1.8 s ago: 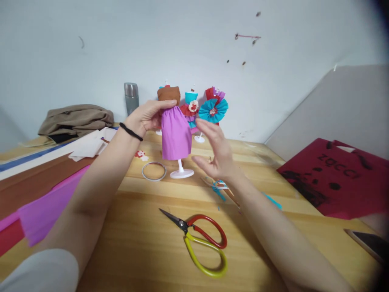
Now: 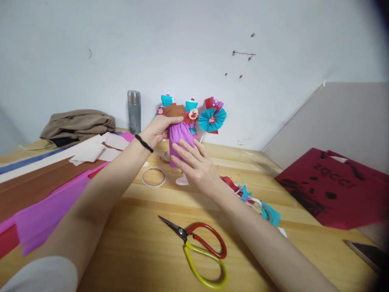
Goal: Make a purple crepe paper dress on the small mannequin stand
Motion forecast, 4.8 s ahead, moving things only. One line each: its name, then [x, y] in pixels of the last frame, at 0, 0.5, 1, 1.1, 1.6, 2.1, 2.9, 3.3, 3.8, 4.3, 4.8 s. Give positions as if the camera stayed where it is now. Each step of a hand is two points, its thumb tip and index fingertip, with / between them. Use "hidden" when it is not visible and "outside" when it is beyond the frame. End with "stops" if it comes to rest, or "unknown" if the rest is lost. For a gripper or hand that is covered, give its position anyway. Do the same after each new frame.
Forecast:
small mannequin in brown and purple paper dress: [180, 139] [181, 137] [175, 137] [171, 133] [176, 137] [176, 135] [175, 134] [177, 134] [174, 132] [177, 134] [172, 122]
left hand: [185, 119]/[184, 115] [188, 122]/[187, 118] [180, 114]/[178, 111] [177, 110]/[176, 108] [182, 113]/[181, 107] [180, 112]/[180, 110] [179, 110]/[180, 109] [178, 109]/[179, 109] [177, 108]/[177, 109] [186, 110]/[182, 110] [177, 91]/[171, 106]
right hand: [176, 169]/[170, 160] [182, 163]/[171, 155] [177, 173]/[169, 163] [182, 167]/[176, 151] [197, 153]/[184, 145] [212, 153]/[201, 144] [190, 158]/[188, 143] [196, 154]/[188, 141] [199, 157]/[192, 144] [173, 171]/[180, 168] [186, 162]/[180, 164]

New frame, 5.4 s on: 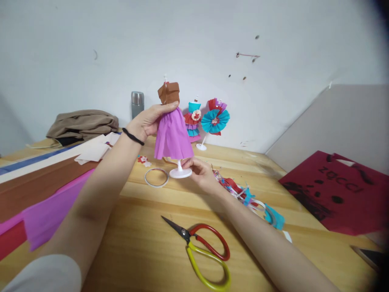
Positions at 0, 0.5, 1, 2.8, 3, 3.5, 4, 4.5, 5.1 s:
small mannequin in brown and purple paper dress: [173, 129] [177, 134] [182, 141] hidden [171, 134] [184, 146] [187, 150] [187, 147] [189, 145]
left hand: [179, 104]/[181, 107] [185, 112]/[181, 110] [193, 118]/[189, 114] unknown
right hand: [182, 171]/[184, 171] [194, 164]/[185, 150] [193, 162]/[189, 163] [190, 179]/[189, 175] [183, 181]/[182, 176] [188, 179]/[195, 184] [237, 141]/[231, 153] [242, 139]/[241, 149] [234, 143]/[239, 161]

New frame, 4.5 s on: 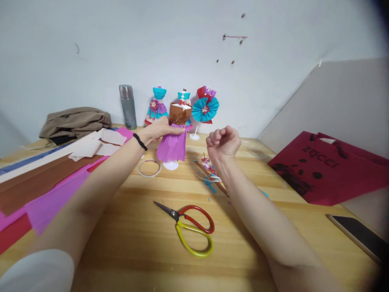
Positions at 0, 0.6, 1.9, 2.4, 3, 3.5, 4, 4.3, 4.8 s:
thin white tape roll: [149, 168] [149, 168] [154, 167] [152, 166] [166, 178] [165, 177] [164, 179] stops
left hand: [186, 130]/[187, 123] [157, 130]/[155, 139] [157, 174]/[154, 178] [153, 173]/[152, 175] [159, 175]/[158, 177] [154, 162]/[157, 173] [159, 168]/[156, 175] [157, 166]/[155, 174] [161, 170]/[163, 165]
right hand: [226, 125]/[224, 135] [211, 130]/[216, 145] [156, 224]/[165, 227] [168, 183]/[174, 190] [171, 177]/[171, 180] [171, 179]/[173, 180] [170, 183]/[172, 182] stops

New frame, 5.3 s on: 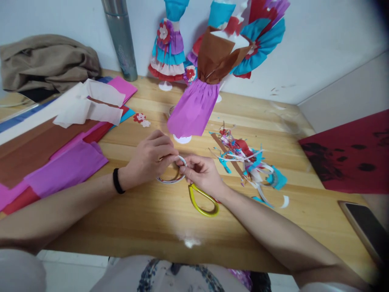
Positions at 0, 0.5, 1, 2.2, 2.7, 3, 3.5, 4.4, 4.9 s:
thin white tape roll: [171, 170] [171, 174] [172, 171] [165, 171] [164, 170] [180, 162] [206, 164] [218, 152] [212, 150]
left hand: [178, 153]/[175, 159] [176, 156]/[170, 161] [168, 141]/[163, 144] [160, 128]/[153, 135] [163, 137]/[156, 142] [155, 138]/[149, 142] [153, 135]/[155, 146] [167, 150]/[168, 146] [173, 164]/[182, 152]
right hand: [176, 169]/[177, 167] [178, 170]/[177, 167] [180, 166]/[178, 164] [175, 189]/[166, 185] [174, 163]/[168, 147] [186, 160]/[182, 155] [204, 152]/[206, 157] [216, 135]/[217, 143] [226, 133]/[226, 131]

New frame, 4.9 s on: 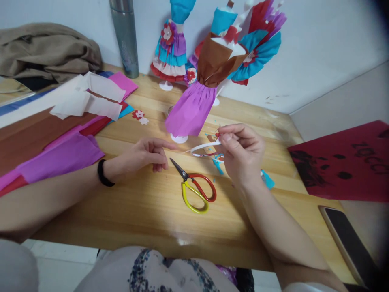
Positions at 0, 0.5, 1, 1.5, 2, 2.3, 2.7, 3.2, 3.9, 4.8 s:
thin white tape roll: [207, 149] [202, 154] [195, 161] [183, 154] [179, 154] [181, 156] [179, 153] [176, 154] [172, 152] [173, 152]
left hand: [169, 161]/[178, 151] [170, 167]/[182, 156] [175, 176]/[181, 176] [164, 167]/[168, 166] [159, 163]/[164, 163] [161, 166]/[165, 166] [161, 160]/[165, 162] [160, 160]/[164, 161] [154, 152]/[160, 154] [155, 152]/[160, 154]
right hand: [220, 134]/[220, 132] [220, 138]/[222, 136] [213, 136]/[211, 144] [207, 141]/[197, 141] [196, 149]/[194, 142] [193, 154]/[190, 147] [197, 154]/[191, 148] [189, 155]/[186, 153] [186, 156]/[182, 158] [192, 152]/[183, 154]

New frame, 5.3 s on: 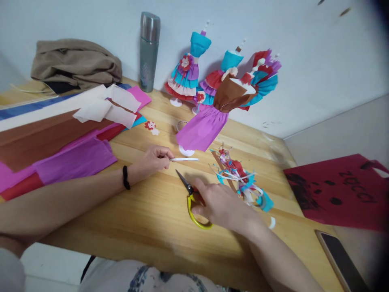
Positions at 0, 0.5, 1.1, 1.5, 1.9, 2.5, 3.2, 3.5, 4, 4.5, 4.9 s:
small mannequin in brown and purple paper dress: [208, 120] [208, 120] [208, 120] [208, 120] [207, 119] [189, 115] [162, 167] [169, 184] stops
thin white tape roll: [185, 160] [186, 162] [190, 176] [170, 189] [177, 222] [195, 243] [226, 238] [217, 168] [209, 160] [208, 157] [208, 157]
scissors with red and yellow handles: [194, 197] [208, 226] [220, 171] [201, 182] stops
left hand: [169, 163]/[172, 164] [169, 164]/[173, 166] [170, 174]/[174, 176] [153, 177]/[152, 180] [156, 200]/[159, 202] [165, 218]/[171, 221] [179, 219]/[187, 222] [186, 159]/[194, 168] [185, 150]/[194, 155] [183, 151]/[188, 151] [181, 151]/[185, 152]
right hand: [199, 204]/[192, 189] [214, 237]/[197, 224] [207, 178]/[215, 166] [208, 186]/[192, 174] [194, 158]/[196, 158] [188, 161]/[195, 161] [204, 196]/[205, 200] [238, 153]/[222, 171] [216, 159]/[203, 167] [219, 145]/[211, 161] [230, 140]/[213, 161]

